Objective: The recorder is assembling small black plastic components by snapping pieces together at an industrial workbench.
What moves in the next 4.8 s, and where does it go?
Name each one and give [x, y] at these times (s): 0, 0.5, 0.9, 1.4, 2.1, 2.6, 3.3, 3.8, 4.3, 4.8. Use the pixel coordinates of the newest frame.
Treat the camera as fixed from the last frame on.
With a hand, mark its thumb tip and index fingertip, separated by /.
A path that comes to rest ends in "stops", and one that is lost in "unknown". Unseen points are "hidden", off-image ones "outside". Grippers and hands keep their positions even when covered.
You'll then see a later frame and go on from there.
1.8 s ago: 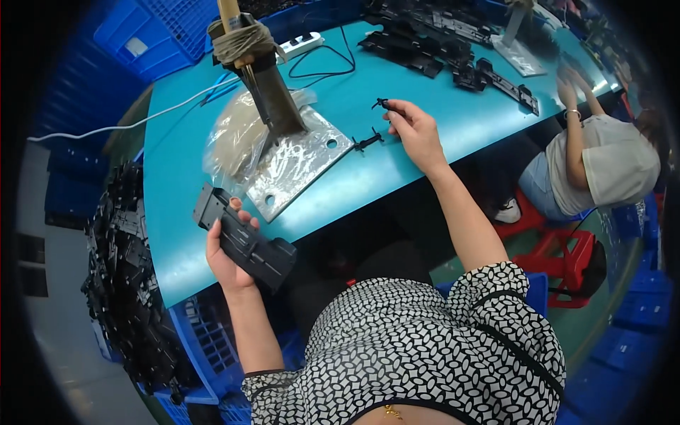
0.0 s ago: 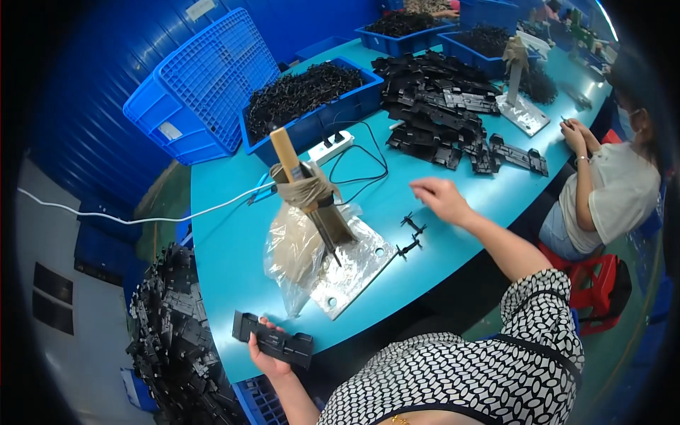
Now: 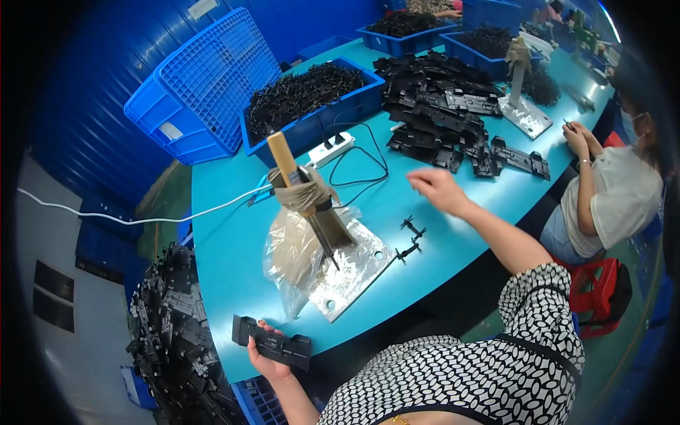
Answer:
right hand: [414, 182]/[409, 178] [308, 134]/[304, 128] [303, 125]/[299, 124] [305, 148]/[308, 134] [310, 123]/[316, 101] [312, 122]/[314, 105] [306, 124]/[311, 108] [308, 123]/[312, 107] [306, 115]/[310, 101] [301, 103]/[307, 93]

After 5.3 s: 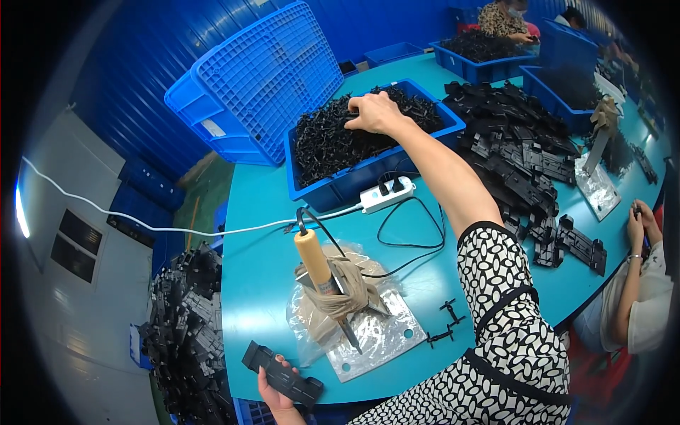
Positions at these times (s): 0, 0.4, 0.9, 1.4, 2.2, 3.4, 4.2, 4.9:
handful of small black plastic parts: [361, 113] [358, 93] [435, 147] [454, 302] [425, 273] stops
right hand: [351, 128]/[354, 112] [349, 101]/[360, 87] [411, 144]/[422, 112] [448, 303]/[452, 262] [386, 233]/[385, 230] [322, 172]/[310, 136] [332, 163]/[316, 139] [338, 152]/[319, 138]

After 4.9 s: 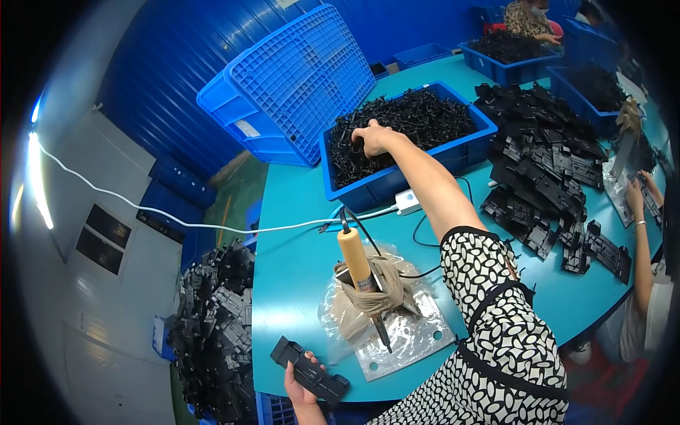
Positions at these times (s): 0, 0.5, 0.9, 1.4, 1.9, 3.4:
large tangled clump of black plastic parts: [367, 146] [366, 141] [365, 135] [362, 129] [363, 128] [371, 114]
right hand: [372, 154]/[353, 140] [375, 150]/[356, 138] [374, 144]/[356, 128] [372, 136]/[354, 119] [372, 130]/[354, 113] [368, 107]/[354, 88]

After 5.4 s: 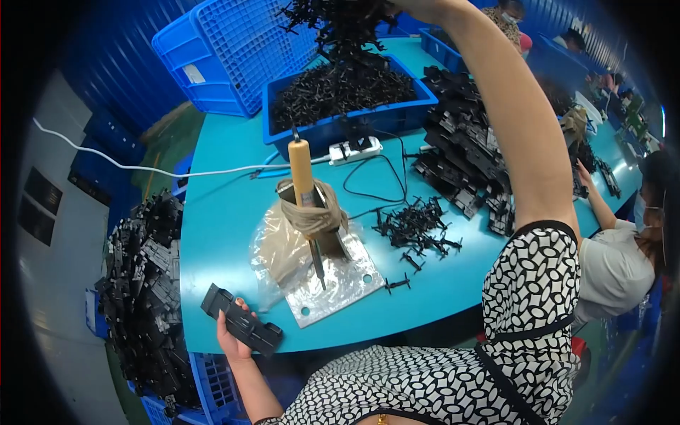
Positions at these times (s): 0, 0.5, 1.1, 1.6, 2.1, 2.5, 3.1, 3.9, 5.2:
large tangled clump of black plastic parts: [345, 23] [405, 200] [398, 211] stops
right hand: outside [425, 222]/[416, 195] [425, 240]/[403, 212] [406, 266]/[410, 233] [389, 155]/[389, 152] [356, 155]/[356, 151] [361, 151]/[362, 151] [358, 156]/[366, 155] [369, 150]/[367, 153]

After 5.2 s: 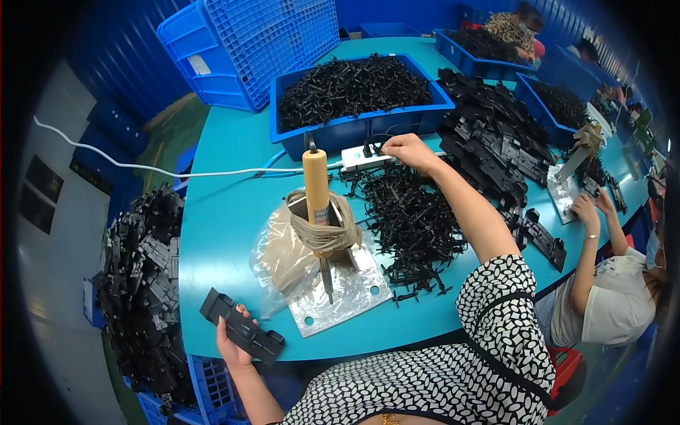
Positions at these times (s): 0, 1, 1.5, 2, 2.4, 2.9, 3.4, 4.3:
black plastic toy car chassis: [242, 325] [243, 327] [239, 327] [214, 309] [222, 358] outside outside [248, 330]
right hand: [386, 152]/[383, 154] [402, 175]/[401, 173] [480, 139]/[472, 138] unknown

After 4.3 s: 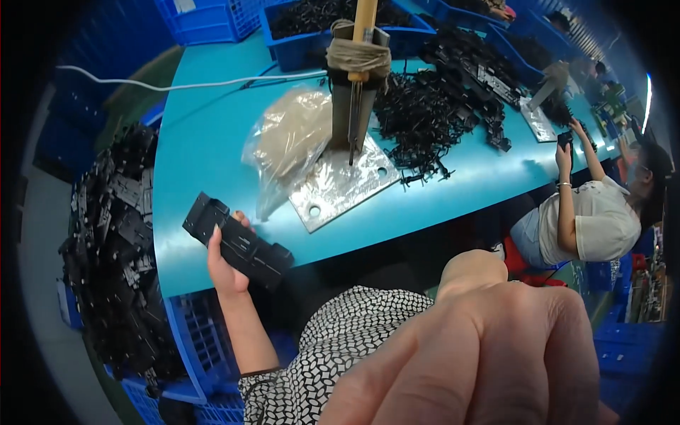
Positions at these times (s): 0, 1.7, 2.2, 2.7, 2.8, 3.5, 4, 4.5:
black plastic toy car chassis: [239, 242] [304, 251] [358, 279] [332, 263] [331, 263] [332, 264] [357, 264] [358, 267]
small black plastic axle piece: [412, 178] [412, 178] [412, 178] [415, 178] [418, 176] [413, 192] [397, 203] [361, 223]
left hand: [215, 230]/[232, 213] [322, 278]/[303, 232] [360, 270]/[372, 243] [320, 245]/[329, 223] [321, 246]/[328, 222] [322, 247]/[330, 225] [360, 251]/[357, 221] [361, 251]/[354, 217]
right hand: [631, 293]/[606, 302] [384, 221]/[362, 210] [393, 232]/[384, 213] [418, 183]/[419, 174] [423, 175]/[422, 169] [416, 179]/[414, 169] [402, 213]/[400, 200] [370, 232]/[368, 218]

